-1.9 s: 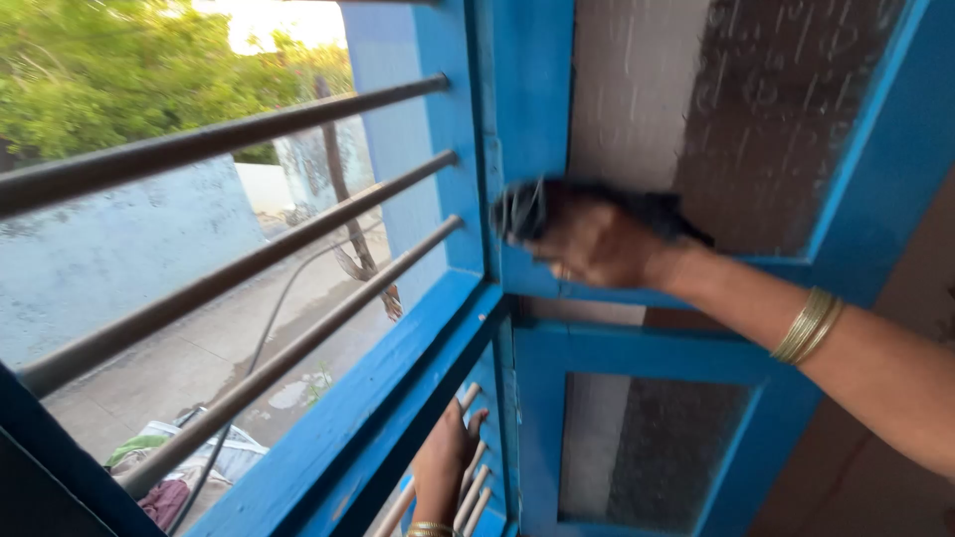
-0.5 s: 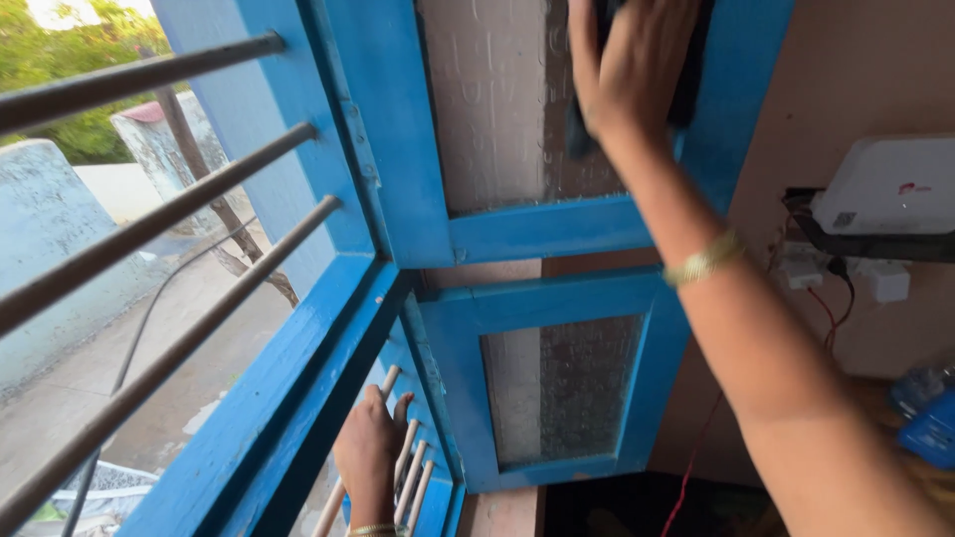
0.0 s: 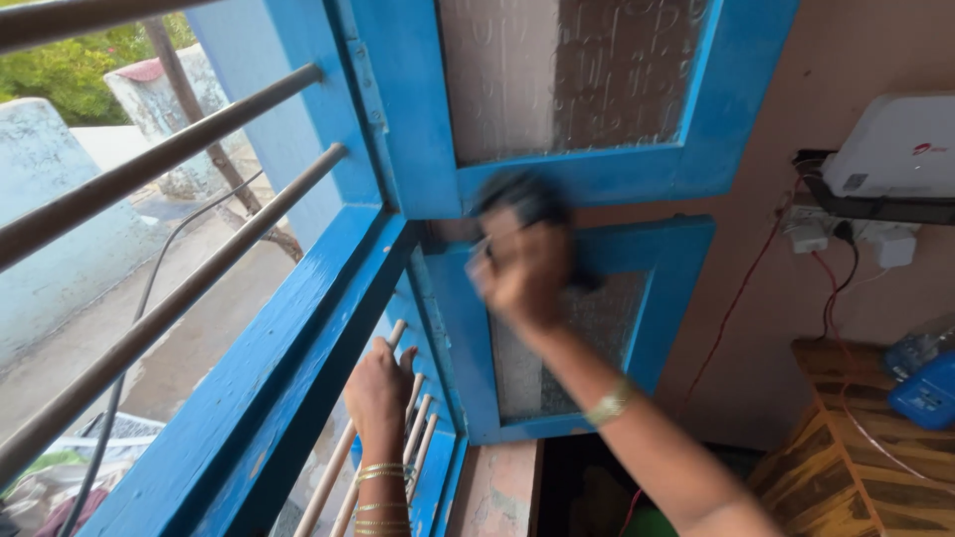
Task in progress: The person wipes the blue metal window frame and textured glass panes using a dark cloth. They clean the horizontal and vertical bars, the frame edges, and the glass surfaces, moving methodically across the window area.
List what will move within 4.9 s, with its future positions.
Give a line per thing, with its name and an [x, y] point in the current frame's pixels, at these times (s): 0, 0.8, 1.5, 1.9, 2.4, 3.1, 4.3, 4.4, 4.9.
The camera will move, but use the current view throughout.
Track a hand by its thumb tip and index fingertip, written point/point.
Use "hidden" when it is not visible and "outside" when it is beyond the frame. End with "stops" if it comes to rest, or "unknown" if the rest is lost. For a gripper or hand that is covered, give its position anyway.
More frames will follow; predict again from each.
dark cloth: [530, 216] [483, 273] [572, 268] [498, 366] [410, 379] [349, 475] [390, 411] [365, 449] [410, 347]
left hand: [417, 350]/[390, 369] [419, 350]/[389, 363] [404, 353]/[391, 386] [401, 373]/[390, 378] [380, 462]/[326, 460] outside outside outside outside
right hand: [478, 247]/[506, 208] [447, 302]/[449, 258] [518, 291]/[525, 263] [461, 390]/[451, 366] [400, 364]/[388, 345] [339, 483]/[318, 457] [303, 492]/[298, 487] outside [345, 384]/[342, 358]

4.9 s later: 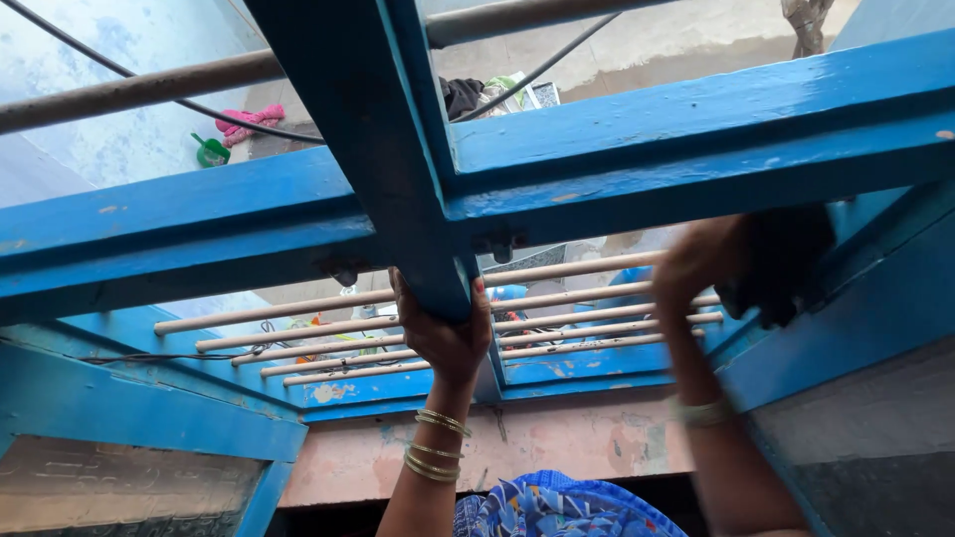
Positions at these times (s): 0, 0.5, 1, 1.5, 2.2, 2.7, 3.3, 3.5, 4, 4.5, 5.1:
dark cloth: [776, 261] [698, 276] [561, 282] [515, 308] [495, 356] [482, 350] [498, 385] [530, 362] [622, 345] [715, 340] [677, 329]
left hand: [478, 289]/[402, 278] [482, 292]/[409, 278] [481, 289]/[406, 275] [453, 312]/[405, 274] [432, 310]/[409, 272] [470, 326]/[428, 278] [470, 328]/[420, 278] [473, 325]/[429, 279] [471, 331]/[423, 275] [463, 334]/[419, 277] [460, 335]/[420, 279]
right hand: [685, 223]/[710, 202] [717, 219]/[738, 201] [631, 224]/[633, 221] [525, 290]/[524, 264] [496, 375]/[504, 333] [484, 342]/[498, 290] [491, 311]/[482, 305] [549, 315]/[552, 304] [560, 320]/[573, 295] [697, 350]/[717, 319] [666, 341]/[657, 312]

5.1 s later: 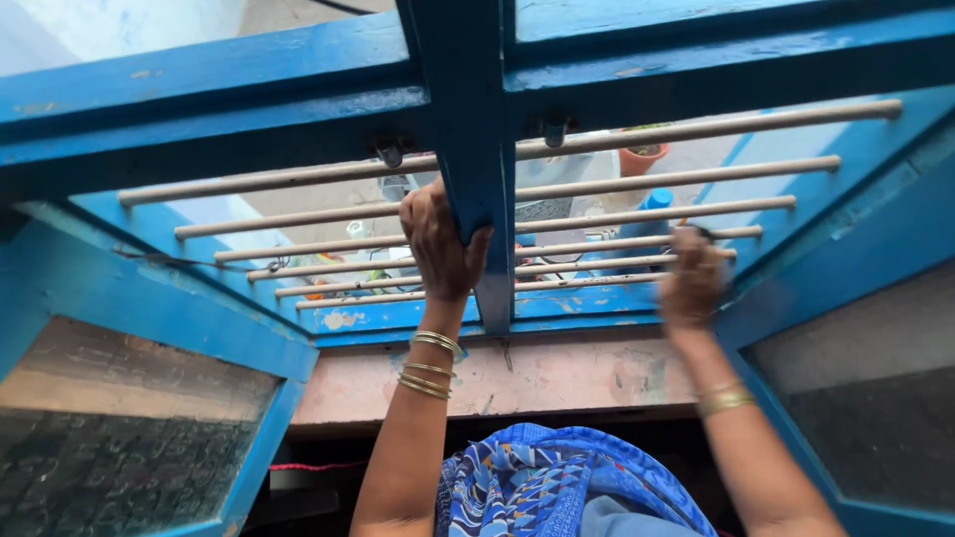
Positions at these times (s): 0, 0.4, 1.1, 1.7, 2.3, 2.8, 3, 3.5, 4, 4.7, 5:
dark cloth: [698, 246] [544, 270] [565, 272] [646, 278] [676, 290] [582, 298] [673, 292] [556, 311] [606, 313] [571, 327] [543, 349]
left hand: [492, 225]/[451, 171] [522, 224]/[452, 181] [508, 222]/[447, 181] [511, 225]/[448, 182] [510, 226]/[447, 187] [511, 225]/[452, 185] [508, 226]/[450, 188] [511, 228]/[453, 186] [510, 226]/[451, 186] [509, 233]/[450, 191] [513, 248]/[460, 193]
right hand: [686, 259]/[681, 228] [545, 294]/[540, 260] [539, 283]/[525, 260] [594, 277]/[592, 252] [683, 282]/[700, 257] [574, 294]/[557, 273] [675, 300]/[676, 262] [533, 343]/[524, 305] [554, 337]/[561, 308] [540, 333]/[543, 325] [535, 327]/[540, 321]

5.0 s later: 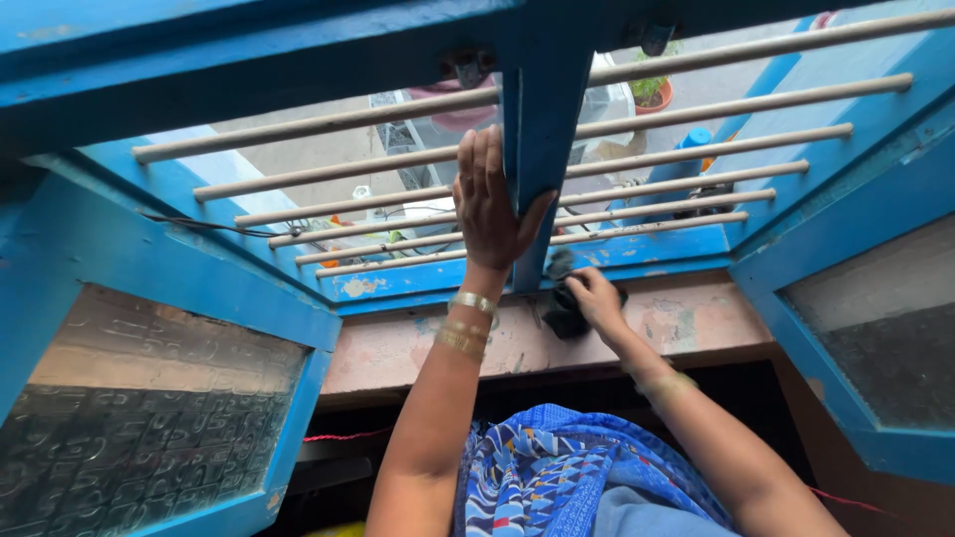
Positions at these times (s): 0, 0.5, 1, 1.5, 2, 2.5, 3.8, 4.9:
dark cloth: [573, 303] [535, 220] [550, 128] [533, 243] [518, 252] [471, 191] [253, 197] [249, 215]
left hand: [555, 192]/[497, 135] [482, 212]/[465, 185] [538, 163]/[510, 128] [522, 264]/[518, 241] [483, 252]/[463, 251] [507, 208]/[469, 170] [264, 200]/[198, 166] [249, 248]/[282, 252]
right hand: [564, 280]/[568, 274] [595, 195]/[561, 155] [534, 163]/[589, 97] [542, 259]/[552, 225] [541, 270]/[550, 238] [502, 244]/[486, 212] [289, 238]/[305, 198] [201, 173]/[181, 136]

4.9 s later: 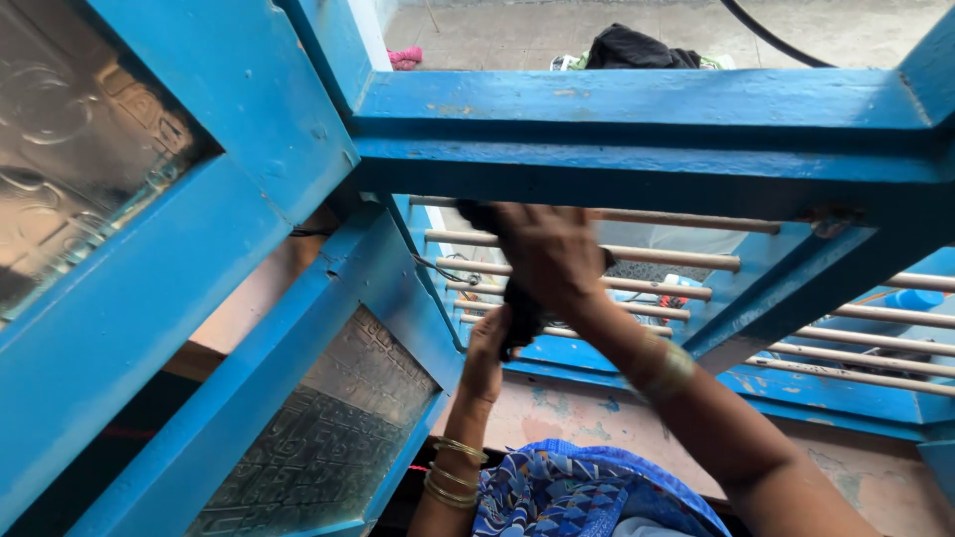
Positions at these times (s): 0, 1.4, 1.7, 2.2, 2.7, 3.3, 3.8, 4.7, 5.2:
dark cloth: [522, 283] [643, 333] [532, 309] [634, 356] [500, 327] [612, 344] [539, 353] [535, 346] [588, 382]
left hand: [505, 310]/[527, 320] [616, 384]/[602, 380] [527, 359]/[522, 354] [599, 382]/[594, 374] [501, 372]/[491, 362] [505, 367]/[498, 362] [485, 387]/[482, 382] [469, 402]/[468, 390] outside
right hand: [503, 239]/[503, 206] [638, 339]/[636, 317] [526, 315]/[517, 295] [644, 362]/[633, 342] [487, 330]/[476, 310] [597, 358]/[587, 345] [545, 364]/[534, 352] [541, 372]/[530, 364] [585, 384]/[578, 373]

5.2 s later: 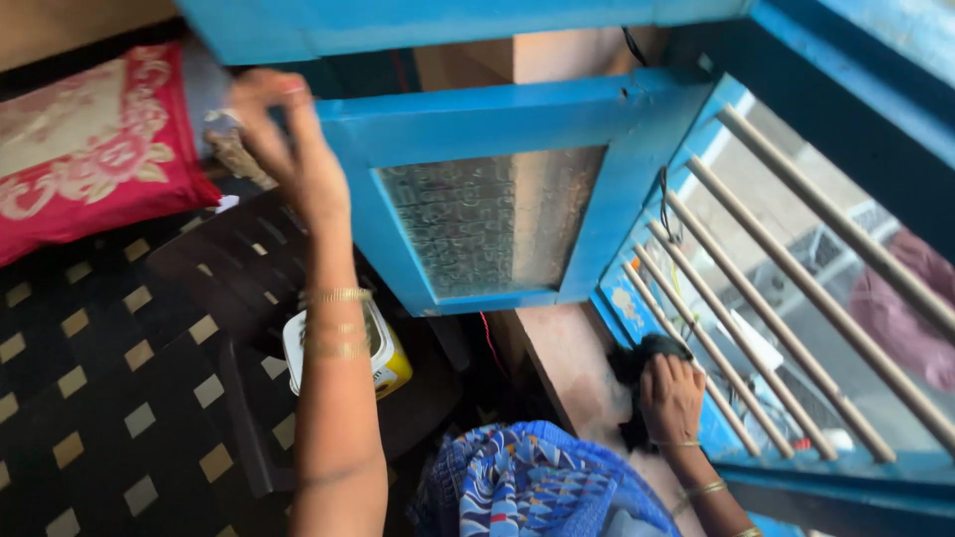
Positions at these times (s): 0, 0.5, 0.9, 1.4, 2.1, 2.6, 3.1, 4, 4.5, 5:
dark cloth: [649, 373] [657, 161] [432, 256] [587, 210] [508, 335] [410, 388] [423, 278] [435, 278] [479, 265] [504, 252]
blue window shutter with textured glass: [489, 221] [509, 262] [509, 242] [502, 248] [505, 240] [499, 239] [511, 225] [528, 247] [526, 245] [507, 237]
left hand: [283, 74]/[285, 75] [320, 232]/[348, 231] [256, 234]/[299, 215] [244, 222]/[296, 207] [237, 207]/[293, 196] [214, 215]/[271, 201] [206, 221]/[261, 205] [220, 228]/[278, 215] [216, 221]/[276, 206] [218, 181]/[272, 178]
right hand: [645, 371]/[650, 360] [608, 170]/[626, 134] [411, 261]/[408, 229] [607, 178]/[624, 152] [503, 327]/[517, 315] [401, 372]/[383, 371] [375, 302]/[379, 268] [387, 299]/[396, 259] [413, 278]/[436, 250] [456, 243]/[460, 251]

